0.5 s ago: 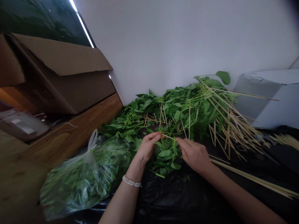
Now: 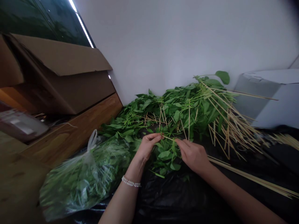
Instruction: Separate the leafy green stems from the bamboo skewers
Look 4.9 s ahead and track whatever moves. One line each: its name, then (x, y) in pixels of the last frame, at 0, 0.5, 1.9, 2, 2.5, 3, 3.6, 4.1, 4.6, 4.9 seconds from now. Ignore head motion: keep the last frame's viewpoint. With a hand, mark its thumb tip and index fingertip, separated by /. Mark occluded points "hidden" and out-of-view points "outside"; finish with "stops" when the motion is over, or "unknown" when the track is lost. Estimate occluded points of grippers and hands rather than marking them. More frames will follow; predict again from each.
bamboo skewer with leafy greens: (172, 142) (172, 143) (190, 129) (191, 128) (190, 128) (191, 128) (173, 142) stops
leafy green sprig: hidden hidden hidden hidden hidden (173, 153) (158, 142) stops
left hand: (163, 136)/(163, 135) (163, 137)/(162, 136) (179, 160)/(173, 157) (177, 163)/(173, 158) (174, 158)/(171, 155) (170, 152)/(170, 151) (160, 134)/(160, 132) (161, 135)/(160, 133) stops

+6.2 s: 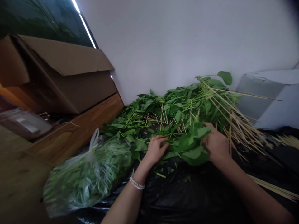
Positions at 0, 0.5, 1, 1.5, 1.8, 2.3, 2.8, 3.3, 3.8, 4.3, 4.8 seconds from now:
bamboo skewer with leafy greens: hidden (189, 129) (174, 140) (177, 137) (176, 138) (185, 131) (184, 132) (184, 131) (183, 131) (180, 133) (171, 142)
leafy green sprig: hidden (165, 142) (162, 137) (162, 141) (160, 143) (154, 145) (154, 145) (160, 142) (159, 150) (159, 140) (161, 142)
left hand: (168, 144)/(170, 141) (164, 138)/(162, 137) (163, 136)/(161, 130) (163, 136)/(160, 133) (163, 135)/(162, 133) (151, 138)/(149, 142) (151, 152)/(150, 152) (158, 140)/(159, 140) (152, 155)/(157, 155) (158, 137)/(157, 134) (163, 137)/(162, 134)

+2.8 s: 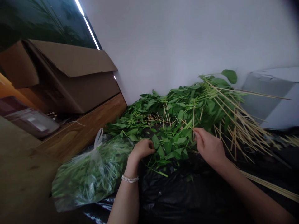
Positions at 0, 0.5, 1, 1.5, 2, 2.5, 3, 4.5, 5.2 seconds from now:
bamboo skewer with leafy greens: (187, 131) (186, 131) (186, 130) (182, 133) (173, 141) stops
leafy green sprig: (156, 144) (163, 142) (161, 149) (162, 139) (163, 142) (162, 141) (163, 140) (163, 141) (168, 145)
left hand: (153, 151)/(153, 151) (161, 139)/(161, 139) (154, 155)/(160, 154) (161, 136)/(160, 133) (166, 136)/(164, 134) (164, 135)/(164, 133) (164, 134)/(164, 134) (164, 134)/(164, 134) (172, 140)/(170, 140)
right hand: (196, 134)/(192, 131) (196, 134)/(192, 131) (196, 134)/(192, 131) (192, 137)/(188, 134) (184, 145)/(178, 141) (184, 145)/(177, 141) (184, 145)/(178, 141) (183, 146)/(178, 142) (182, 147)/(177, 143)

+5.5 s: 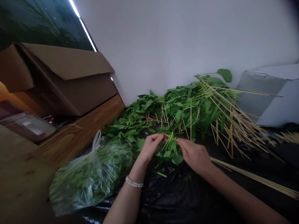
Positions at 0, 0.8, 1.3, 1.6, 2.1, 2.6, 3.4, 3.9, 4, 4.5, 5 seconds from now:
bamboo skewer with leafy greens: (171, 141) (186, 126) (181, 131) (173, 137) (171, 142) (171, 141) (170, 142) (170, 142) (170, 143) (171, 144) (171, 141)
leafy green sprig: hidden (154, 142) (162, 143) (162, 144) (163, 148) (155, 147) (158, 144) (160, 146) stops
left hand: (163, 134)/(166, 137) (146, 144)/(150, 141) (154, 133)/(153, 130) (158, 134)/(158, 129) (163, 137)/(164, 134) (156, 131)/(157, 130) (162, 135)/(162, 134) (164, 137)/(164, 137) stops
right hand: (182, 144)/(176, 141) (196, 132)/(192, 130) (191, 137)/(187, 135) (184, 143)/(179, 143) (181, 146)/(178, 147) (181, 145)/(178, 145) (180, 146)/(176, 146) (181, 146)/(177, 146) (180, 146)/(177, 146) (180, 147)/(176, 148) (181, 144)/(178, 145)

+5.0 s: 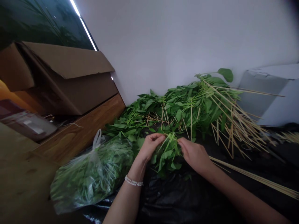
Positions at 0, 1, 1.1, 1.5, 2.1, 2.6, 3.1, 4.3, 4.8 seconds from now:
bamboo skewer with leafy greens: (171, 141) (188, 126) (188, 126) (186, 126) (174, 136) (170, 141) (169, 141) (169, 143) (169, 144)
long-stemmed green sprig: (157, 172) (161, 153) (162, 152) (163, 145) (157, 137) (160, 141) (160, 140) (161, 145) (162, 146)
left hand: (165, 136)/(165, 137) (169, 183)/(167, 173) (168, 182)/(167, 174) (164, 147)/(167, 146) (160, 136)/(159, 132) (164, 137)/(164, 134) (162, 136)/(161, 134) (164, 140)/(164, 137) (165, 141)/(164, 139)
right hand: (182, 143)/(178, 145) (198, 130)/(194, 130) (197, 130)/(194, 131) (196, 131)/(193, 132) (184, 139)/(182, 144) (179, 144)/(177, 147) (179, 145)/(177, 148) (179, 147)/(175, 148) (179, 148)/(176, 149)

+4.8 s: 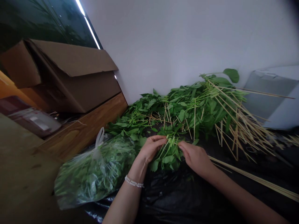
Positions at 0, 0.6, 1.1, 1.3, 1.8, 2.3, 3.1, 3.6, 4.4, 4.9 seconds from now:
bamboo skewer with leafy greens: (172, 144) (182, 130) (194, 121) (193, 122) (189, 124) (173, 141) stops
leafy green sprig: hidden hidden hidden hidden (157, 139) (151, 140) (161, 140) (163, 141) stops
left hand: (168, 140)/(167, 138) (157, 132)/(157, 131) (169, 165)/(164, 162) (162, 168)/(161, 162) (157, 138)/(157, 137) (147, 129)/(144, 125) (163, 136)/(161, 131) (164, 138)/(163, 133) stops
right hand: (182, 148)/(178, 149) (193, 137)/(189, 137) (205, 129)/(201, 128) (204, 130)/(200, 129) (199, 130)/(197, 133) (183, 144)/(184, 151) (183, 144)/(177, 144) stops

